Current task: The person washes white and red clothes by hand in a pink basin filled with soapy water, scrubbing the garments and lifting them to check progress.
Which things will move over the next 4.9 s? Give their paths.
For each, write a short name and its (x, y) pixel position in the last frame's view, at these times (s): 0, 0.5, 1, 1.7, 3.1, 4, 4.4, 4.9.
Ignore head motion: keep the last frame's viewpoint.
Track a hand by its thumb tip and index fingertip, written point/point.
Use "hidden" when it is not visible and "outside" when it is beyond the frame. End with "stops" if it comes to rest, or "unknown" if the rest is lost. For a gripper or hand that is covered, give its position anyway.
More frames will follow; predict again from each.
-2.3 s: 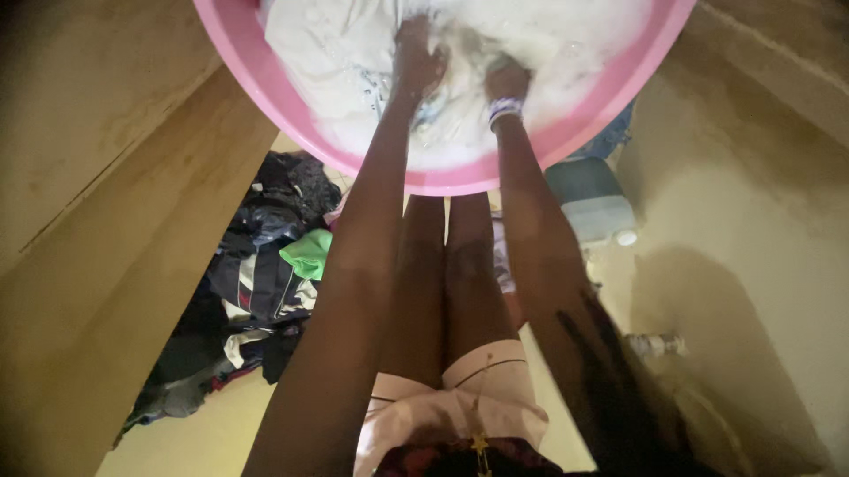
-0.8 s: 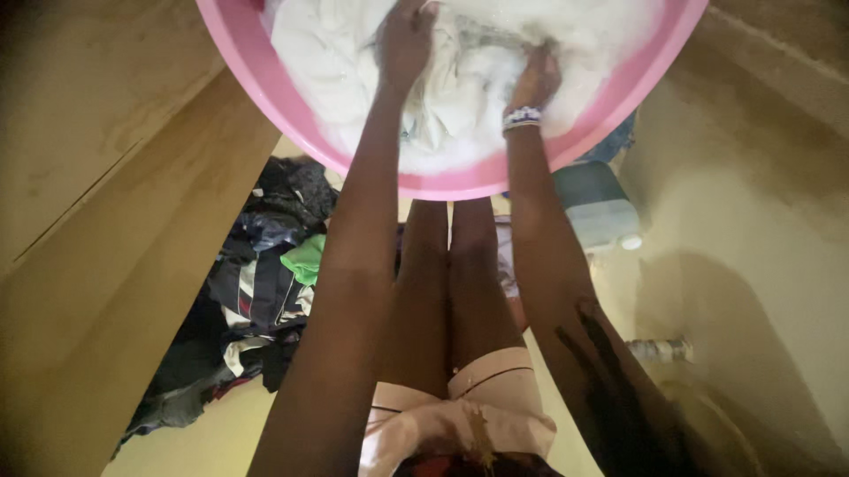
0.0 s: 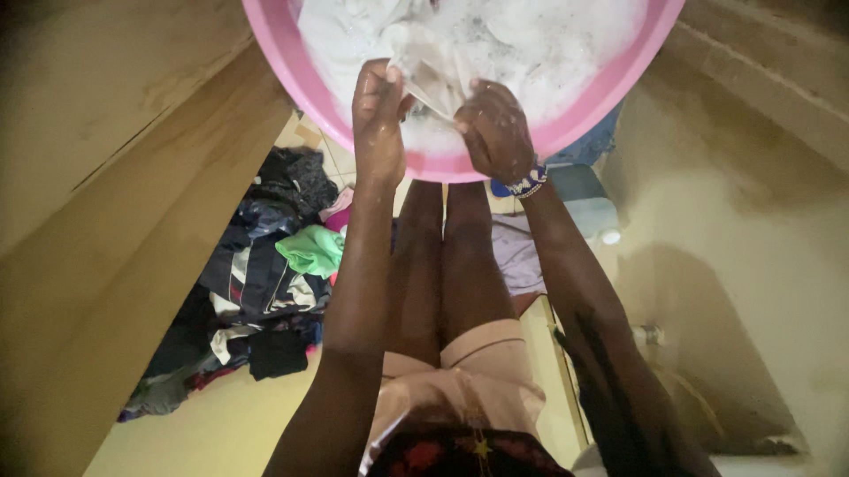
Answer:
white T-shirt with dark print: (418, 60) (417, 66) (437, 59) (422, 63) (420, 46) (423, 65) (466, 52) (438, 71)
left hand: (395, 67)/(405, 70) (406, 108)/(395, 98) (414, 51)/(421, 49) (466, 80)/(473, 93) (396, 66)/(389, 43) (391, 53)/(392, 21) (465, 64)/(455, 26) (394, 47)/(410, 38)
right hand: (460, 119)/(457, 119) (500, 101)/(499, 80) (510, 22)/(516, 14) (446, 47)/(458, 58) (449, 81)/(451, 66) (448, 66)/(450, 30) (573, 36)/(561, 12) (503, 13)/outside

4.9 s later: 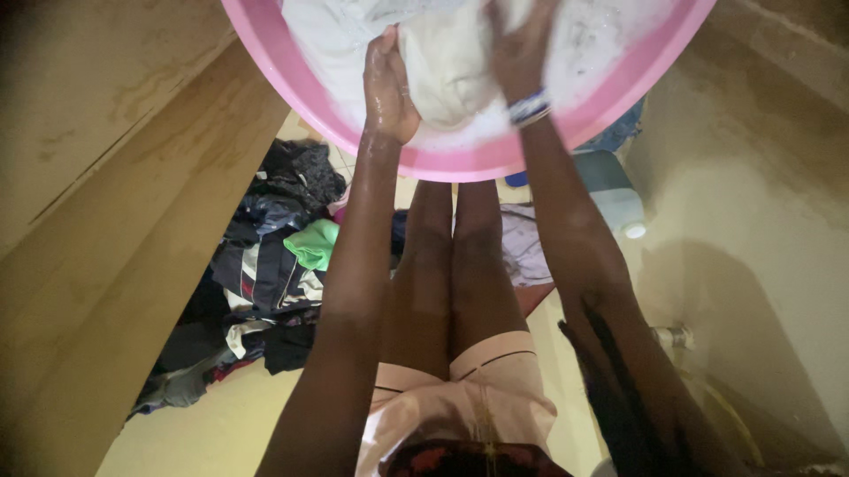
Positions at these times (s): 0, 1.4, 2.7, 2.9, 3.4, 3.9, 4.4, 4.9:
white T-shirt with dark print: (438, 60) (447, 36) (436, 55) (425, 53) (425, 64) (407, 77) (402, 78) (390, 98)
left hand: (388, 37)/(406, 24) (420, 27)/(405, 9) (433, 76)/(437, 54) (447, 66)/(445, 43) (458, 89)/(461, 68) (412, 72)/(397, 69) (419, 127)/(419, 101) (392, 53)/(411, 57)
right hand: outside (503, 11)/outside (505, 59)/(506, 46) (514, 31)/(519, 29) (438, 106)/(445, 104) (443, 112)/(424, 82) (403, 28)/outside (387, 119)/(415, 98)

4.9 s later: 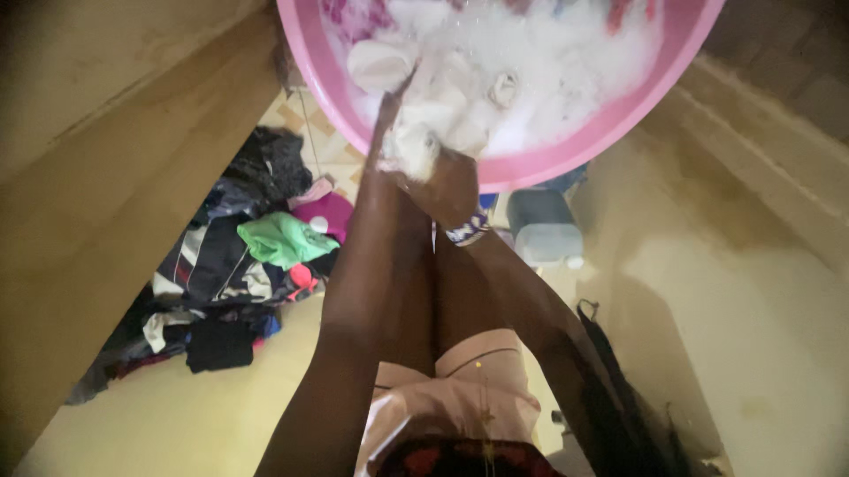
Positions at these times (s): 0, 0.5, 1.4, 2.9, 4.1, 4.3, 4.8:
white T-shirt with dark print: (427, 109) (447, 90) (475, 101) (499, 168) (475, 105) (460, 104) (451, 145)
left hand: (435, 68)/(447, 75) (466, 125)/(469, 117) (476, 144)/(481, 121) (505, 230)/(506, 217) (452, 91)/(476, 102) (481, 109)/(490, 115) (435, 110)/(462, 117)
right hand: (428, 127)/(455, 113) (465, 95)/(477, 52) (491, 125)/(499, 91) (518, 265)/(519, 264) (481, 126)/(494, 109) (480, 117)/(511, 86) (428, 230)/(425, 195)

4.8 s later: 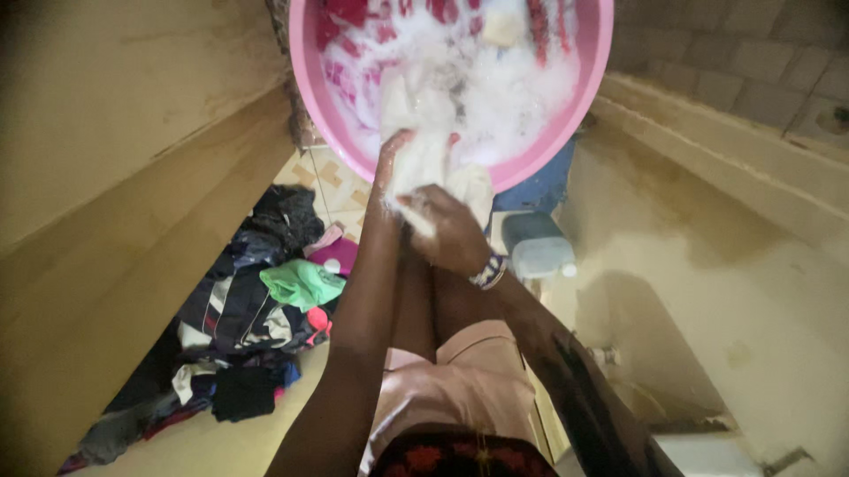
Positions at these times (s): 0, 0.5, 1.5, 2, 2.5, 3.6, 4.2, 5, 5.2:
white T-shirt with dark print: (427, 156) (432, 103) outside outside (549, 48) (528, 122) (502, 87) (505, 147) (492, 161)
left hand: (411, 132)/(436, 139) (440, 155)/(454, 157) outside outside (546, 10)/outside (490, 5)/(551, 40) (514, 64)/(503, 62) (455, 108)/(479, 120) (458, 93)/(491, 101)
right hand: (412, 224)/(407, 193) (464, 129)/(488, 89) outside (619, 30)/outside (540, 39)/outside (501, 152)/(528, 114) (537, 69)/(526, 56) (476, 93)/(482, 69) (484, 174)/(483, 140)

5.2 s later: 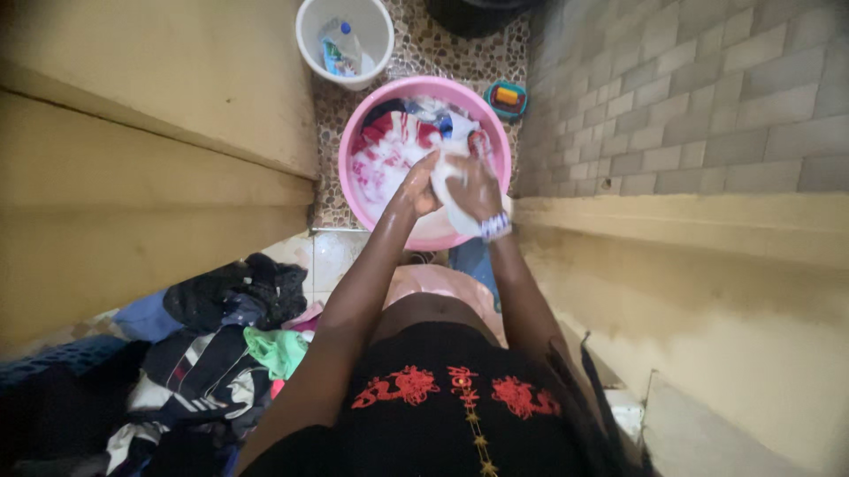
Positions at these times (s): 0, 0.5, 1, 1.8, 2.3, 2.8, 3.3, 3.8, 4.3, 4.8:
white T-shirt with dark print: (456, 183) (449, 158) (442, 139) (451, 140) (464, 140) (462, 153) (448, 166) (443, 157) (453, 149) (447, 160)
left hand: (438, 149)/(457, 157) (461, 139)/(466, 148) (483, 167)/(480, 167) (453, 109)/(469, 111) (453, 101)/(473, 101) (469, 115)/(473, 122) (426, 132)/(459, 147) (446, 112)/(463, 121) (466, 133)/(468, 140) (434, 124)/(451, 145)
right hand: (450, 177)/(450, 158) (452, 153)/(470, 148) (465, 139)/(470, 118) (436, 164)/(456, 146) (482, 124)/(482, 111) (457, 163)/(463, 106) (433, 181)/(442, 152) (431, 170)/(455, 144) (474, 115)/(462, 111) (446, 167)/(445, 131)

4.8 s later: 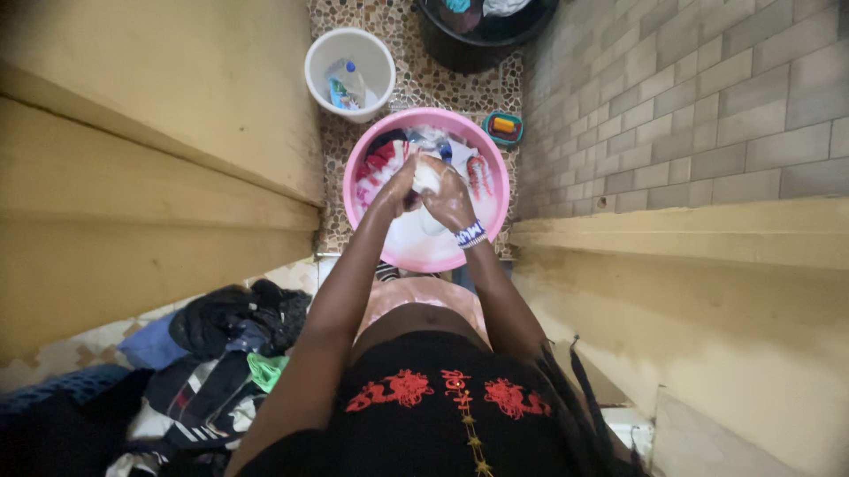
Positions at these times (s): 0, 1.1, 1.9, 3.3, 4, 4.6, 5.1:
white T-shirt with dark print: (428, 186) (418, 161) (454, 102) (441, 156) (451, 186) (457, 196) (463, 190)
left hand: (414, 152)/(432, 171) (457, 185)/(454, 180) (447, 95)/(463, 100) (432, 124)/(446, 122) (414, 142)/(411, 127) (426, 143)/(436, 147) (437, 169)/(434, 151)
right hand: (427, 191)/(424, 158) (443, 152)/(455, 139) (445, 134)/(462, 114) (444, 139)/(454, 139) (502, 169)/(488, 147) (528, 158)/(499, 153) (533, 161)/(519, 167)

